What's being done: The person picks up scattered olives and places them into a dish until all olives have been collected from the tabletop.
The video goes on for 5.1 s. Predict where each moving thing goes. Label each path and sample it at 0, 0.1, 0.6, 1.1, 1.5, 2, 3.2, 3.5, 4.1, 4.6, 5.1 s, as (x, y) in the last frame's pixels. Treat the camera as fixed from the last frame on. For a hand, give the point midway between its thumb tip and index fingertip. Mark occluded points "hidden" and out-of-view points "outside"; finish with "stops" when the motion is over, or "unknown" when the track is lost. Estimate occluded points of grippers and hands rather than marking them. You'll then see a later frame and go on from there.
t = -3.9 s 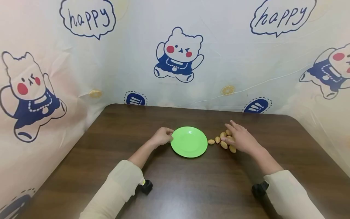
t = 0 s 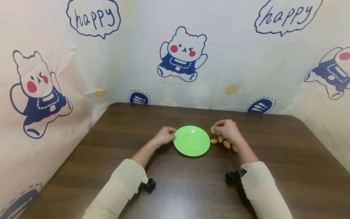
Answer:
tan olive: (213, 130) (211, 129) (200, 128) (192, 129) (185, 131) (184, 135) stops
right hand: (208, 128) (206, 127) (195, 126) (187, 126) (179, 130) (178, 132) (198, 126) (205, 125) (217, 125) (225, 127) (227, 131)

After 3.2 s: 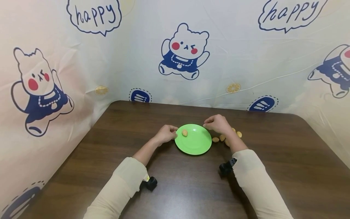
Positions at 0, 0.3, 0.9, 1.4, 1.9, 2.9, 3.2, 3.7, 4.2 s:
right hand: (199, 124) (206, 123) (219, 124) (227, 125) (228, 129) (227, 130) (227, 129) (227, 127) (224, 124)

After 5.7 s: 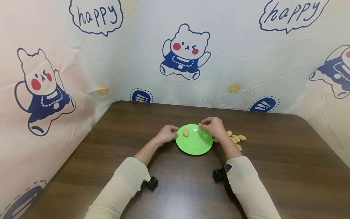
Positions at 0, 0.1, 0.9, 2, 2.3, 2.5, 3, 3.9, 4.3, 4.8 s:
tan olive: (201, 126) (198, 127) (192, 130) stops
right hand: (195, 125) (193, 126) (186, 130) (185, 131) (187, 130) (191, 129) (203, 125) (223, 127) (231, 131) (237, 134)

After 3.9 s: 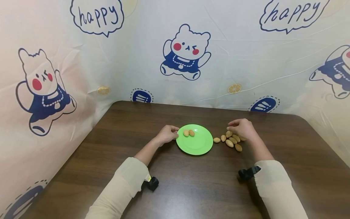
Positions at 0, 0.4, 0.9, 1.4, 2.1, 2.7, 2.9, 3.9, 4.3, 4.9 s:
tan olive: (242, 139) (242, 139) (242, 139) (242, 137) (242, 136) (237, 133) (235, 131) (220, 130) (212, 129) (202, 129)
right hand: (223, 127) (231, 131) (237, 134) (237, 137) (237, 136) (233, 132) (232, 131) (217, 130) (208, 129) (197, 129)

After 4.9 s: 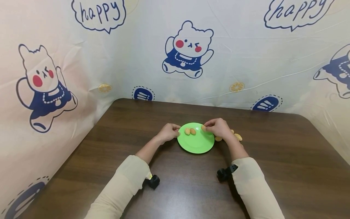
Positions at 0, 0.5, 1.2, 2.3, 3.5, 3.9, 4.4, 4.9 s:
right hand: (199, 128) (194, 128) (193, 130) (199, 129) (214, 134) (213, 137) stops

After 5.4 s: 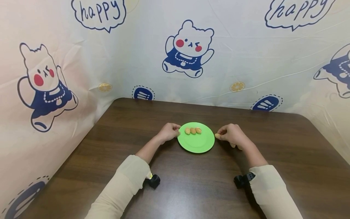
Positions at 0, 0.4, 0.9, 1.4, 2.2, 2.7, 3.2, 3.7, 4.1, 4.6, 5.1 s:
tan olive: (218, 136) (216, 134) (212, 132) (208, 131) (203, 129) stops
right hand: (212, 136) (210, 135) (206, 133) (203, 132) (199, 129) (198, 129) (199, 129) (202, 129) (211, 127) (222, 127) (230, 130)

